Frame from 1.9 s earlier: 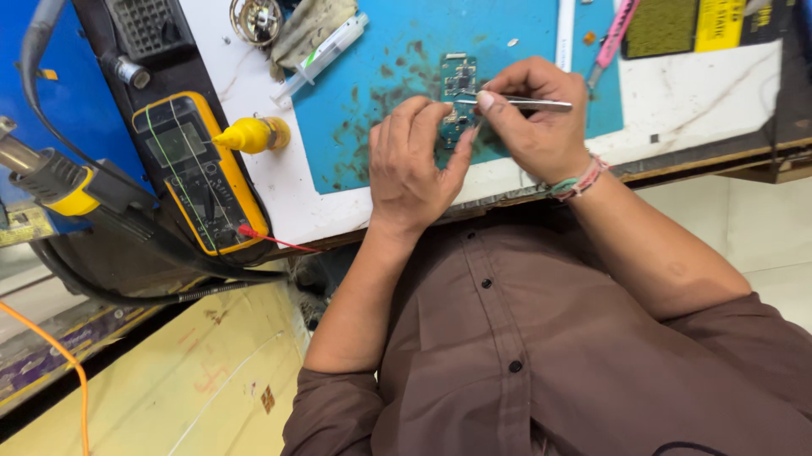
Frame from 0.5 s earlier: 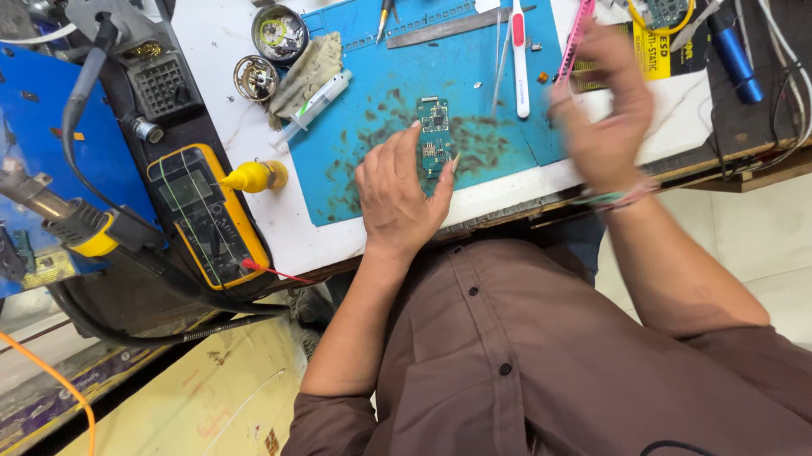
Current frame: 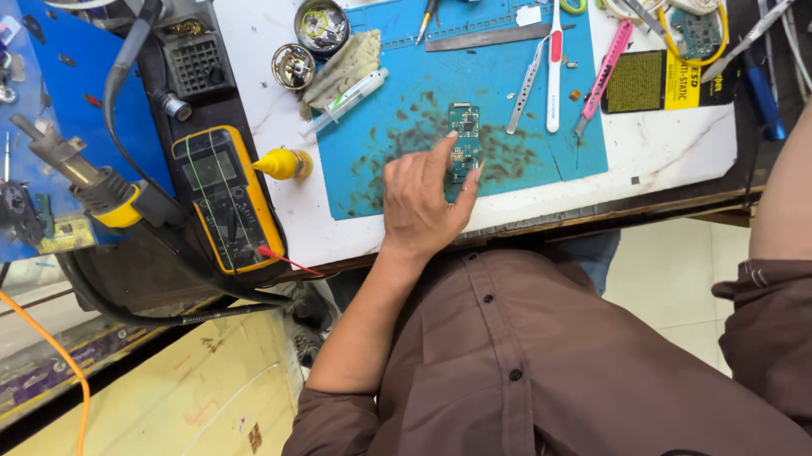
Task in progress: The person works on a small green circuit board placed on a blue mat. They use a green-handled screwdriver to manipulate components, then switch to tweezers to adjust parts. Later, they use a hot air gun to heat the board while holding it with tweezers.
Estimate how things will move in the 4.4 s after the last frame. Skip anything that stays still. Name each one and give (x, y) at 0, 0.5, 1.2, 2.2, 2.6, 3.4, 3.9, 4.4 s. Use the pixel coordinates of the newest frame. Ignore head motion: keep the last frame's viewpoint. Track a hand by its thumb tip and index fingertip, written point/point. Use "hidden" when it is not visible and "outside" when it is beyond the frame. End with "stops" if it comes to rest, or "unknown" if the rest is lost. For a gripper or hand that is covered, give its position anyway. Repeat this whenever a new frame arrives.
green-handled corded soldering tool: hidden hidden (549, 177) (537, 183) stops
left hand: (474, 173)/(452, 133) (470, 169)/(446, 137) (477, 176)/(459, 150) (483, 176)/(461, 143) stops

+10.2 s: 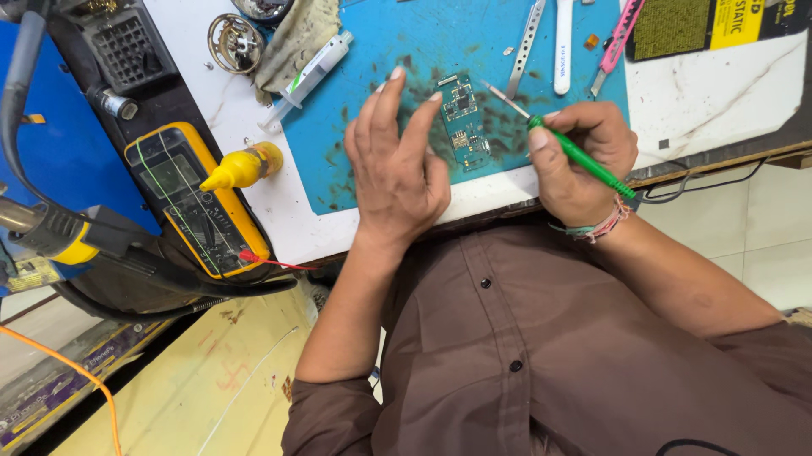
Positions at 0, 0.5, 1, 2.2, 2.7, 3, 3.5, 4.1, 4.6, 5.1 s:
small green circuit board: (463, 122) (451, 125) stops
green-handled corded soldering tool: (562, 142) (579, 126) (537, 171) (530, 178) stops
left hand: (430, 149)/(440, 95) (439, 156)/(426, 110) (445, 162)/(428, 140) (444, 161)/(439, 151) stops
right hand: (539, 131)/(558, 125) (558, 120)/(576, 110) (515, 159)/(529, 151) (504, 170)/(520, 165) (504, 170)/(519, 165) stops

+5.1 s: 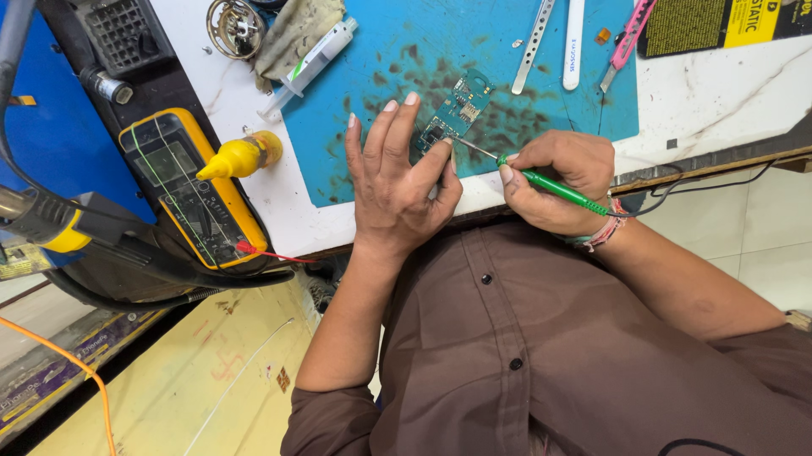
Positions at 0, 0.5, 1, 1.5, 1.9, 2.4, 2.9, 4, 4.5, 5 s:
small green circuit board: (454, 118) (458, 121) (431, 122) (443, 121) (439, 112) (438, 108) stops
green-handled corded soldering tool: (533, 176) (518, 173) (467, 130) (559, 171) (541, 173) (540, 175) (538, 175) (537, 174) (535, 174) (556, 165)
left hand: (449, 159)/(446, 146) (449, 167)/(433, 133) (458, 200)/(431, 156) (462, 169)/(447, 135) (463, 160)/(453, 130) (464, 161)/(454, 126) (466, 160)/(454, 126) (464, 160)/(453, 127) (463, 160)/(453, 125) (457, 161)/(448, 125)
right hand: (504, 169)/(522, 164) (493, 168)/(491, 144) (442, 172)/(453, 92) (529, 155)/(538, 143) (516, 160)/(535, 154) (514, 162)/(534, 158) (513, 161)/(532, 156) (511, 161)/(530, 155) (510, 161)/(528, 155) (526, 155)/(537, 153)

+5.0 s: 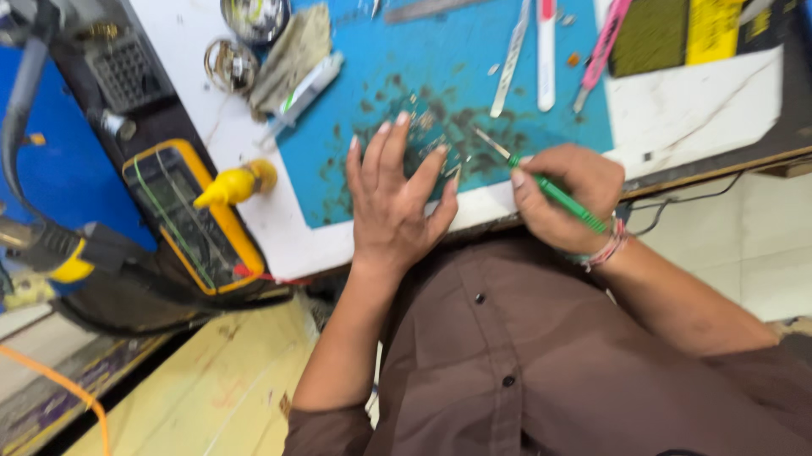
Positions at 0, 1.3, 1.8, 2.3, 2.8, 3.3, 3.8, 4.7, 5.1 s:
small green circuit board: (429, 134) (422, 144) (422, 151) (434, 149) stops
curved metal tweezers: (511, 61) (511, 61) (511, 61) (625, 41) (542, 113) (479, 129) (479, 128) (476, 124) (470, 118)
white flux syringe with green label: (304, 96) (304, 96) (304, 96) (309, 94) (344, 109) (320, 99) (353, 123) (361, 126) (362, 128)
stained beige cloth: (291, 61) (291, 61) (291, 61) (291, 61) (383, 100) (357, 88) (391, 95) (395, 89) (395, 89)
left hand: (450, 185)/(439, 152) (446, 187)/(434, 157) (447, 190)/(427, 152) (342, 110)/(310, 80) (350, 121)/(337, 90) (328, 120)/(288, 85) (366, 125)/(352, 104) (373, 127)/(364, 108) (373, 127)/(364, 108)

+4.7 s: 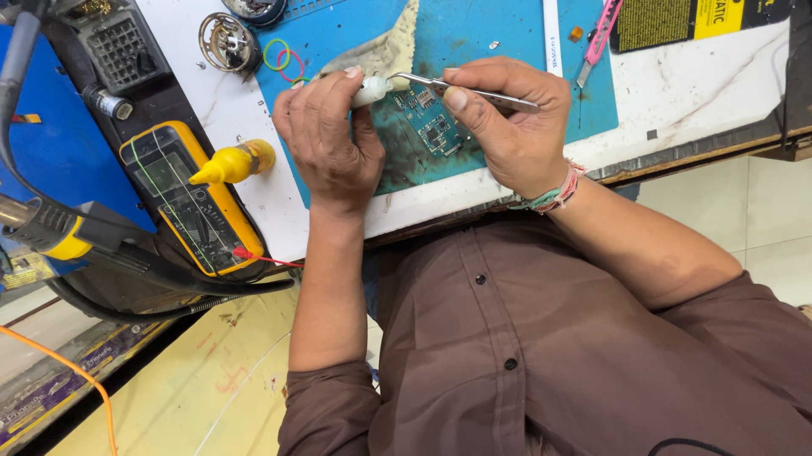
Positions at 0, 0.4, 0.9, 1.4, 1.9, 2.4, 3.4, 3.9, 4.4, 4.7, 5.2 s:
curved metal tweezers: (472, 91) (467, 85) (473, 78) (470, 83) (471, 87) (479, 89) (476, 88) (482, 88) (514, 131) (497, 151) (492, 140)
white flux syringe with green label: (353, 95) (354, 97) (357, 96) (360, 94) (362, 95) (359, 92) (360, 94) (360, 90) (302, 40) stops
stained beige cloth: (383, 53) (383, 53) (383, 53) (383, 53) (383, 53) (383, 53) (383, 53) (383, 53) (387, 62) (352, 61) (345, 58)
left hand: (365, 95)/(355, 74) (365, 95)/(355, 74) (366, 97)/(358, 73) (367, 95)/(359, 72) (365, 97)/(363, 72) (364, 95)/(359, 70) (362, 96)/(361, 71) (359, 95)/(356, 65) (398, 102)/(384, 78) (351, 87)/(332, 56) (439, 158)/(422, 110)
right hand: (455, 97)/(452, 79) (459, 87)/(447, 75) (474, 78)/(456, 67) (467, 86)/(455, 75) (467, 89)/(458, 78) (471, 93)/(464, 79) (468, 90)/(460, 78) (478, 91)/(469, 80) (500, 136)/(502, 118) (485, 154)/(491, 138) (481, 147)/(483, 129)

